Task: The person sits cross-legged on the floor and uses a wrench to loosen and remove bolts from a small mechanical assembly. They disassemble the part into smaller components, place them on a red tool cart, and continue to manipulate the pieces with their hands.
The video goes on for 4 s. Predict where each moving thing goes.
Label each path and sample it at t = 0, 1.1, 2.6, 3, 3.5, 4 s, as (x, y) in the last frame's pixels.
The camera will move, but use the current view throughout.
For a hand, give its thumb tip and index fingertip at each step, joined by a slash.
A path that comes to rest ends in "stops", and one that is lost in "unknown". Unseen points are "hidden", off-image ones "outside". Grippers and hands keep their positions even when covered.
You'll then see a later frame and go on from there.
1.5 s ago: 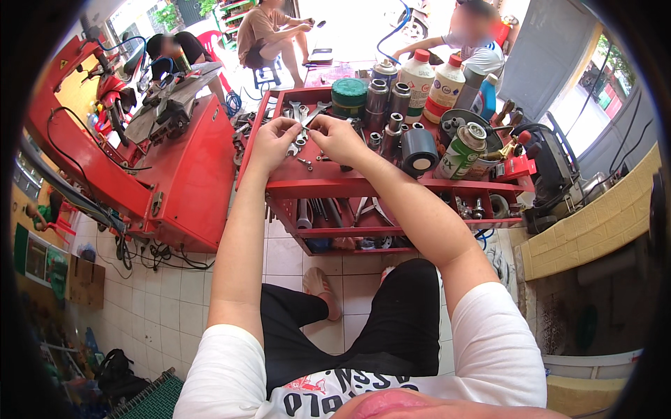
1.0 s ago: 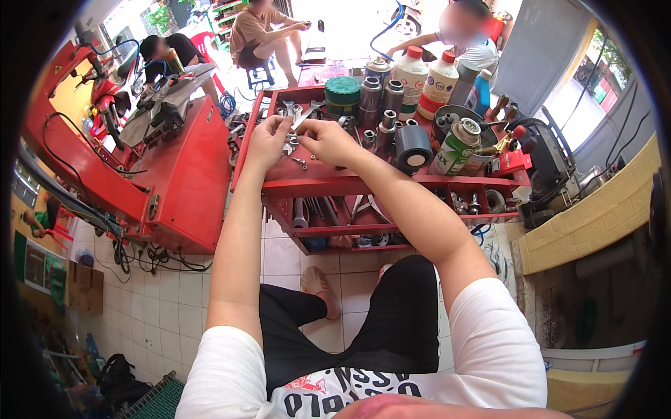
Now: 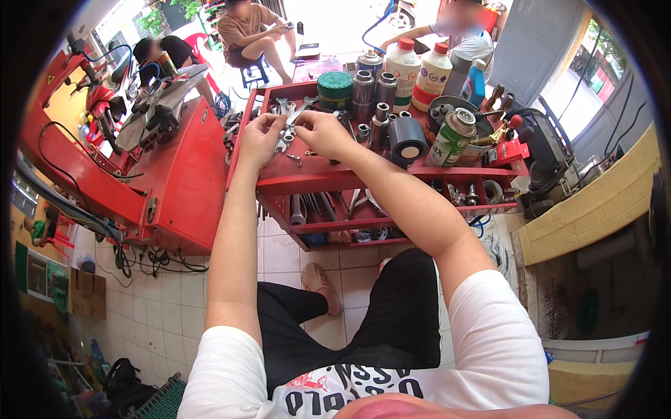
small dark bolt: (290, 126) (292, 124) hidden hidden (304, 155) (304, 155)
small steel bolt: (294, 158) (294, 158) (301, 152) (303, 146) (301, 133) (295, 122)
small hex nut: (286, 124) (288, 123) hidden hidden (291, 161) (291, 161)
left hand: (286, 120)/(285, 121) (286, 121)/(289, 118) (293, 153)/(299, 141) (297, 146)/(299, 135) (301, 141)/(296, 121) (298, 134)/(285, 110)
right hand: (298, 131)/(298, 129) (299, 130)/(298, 128) (304, 155)/(310, 146) (303, 149)/(308, 144) (301, 135)/(305, 136) (299, 120)/(296, 126)

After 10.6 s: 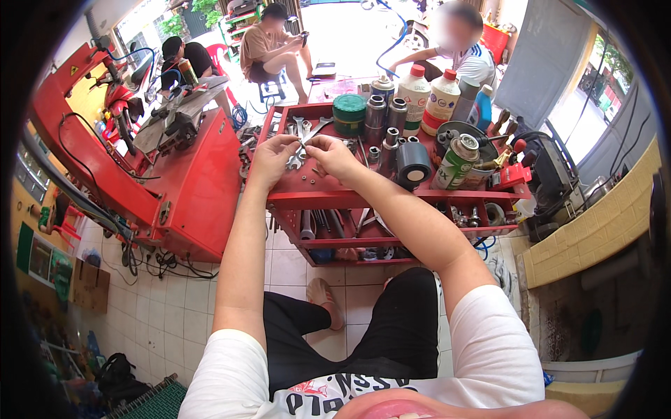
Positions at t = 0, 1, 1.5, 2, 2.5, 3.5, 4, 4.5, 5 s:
right hand: (306, 149)/(304, 149) (301, 154)/(299, 154) (306, 150)/(304, 151) (302, 157)/(301, 158) (306, 156)/(306, 157) (303, 156)/(301, 154) (300, 161)/(299, 160) (305, 155)/(308, 152) (306, 153)/(308, 150)

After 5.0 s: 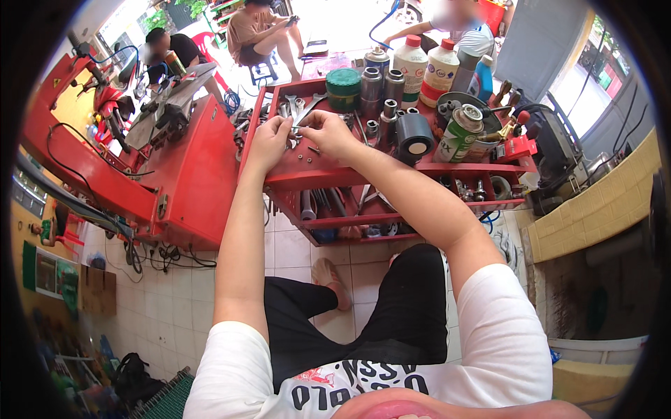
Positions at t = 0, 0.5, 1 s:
left hand: (291, 118)/(293, 131) (282, 112)/(285, 124) (308, 140)/(306, 134)
right hand: (300, 131)/(303, 128) (306, 130)/(312, 125) (318, 136)/(325, 131)

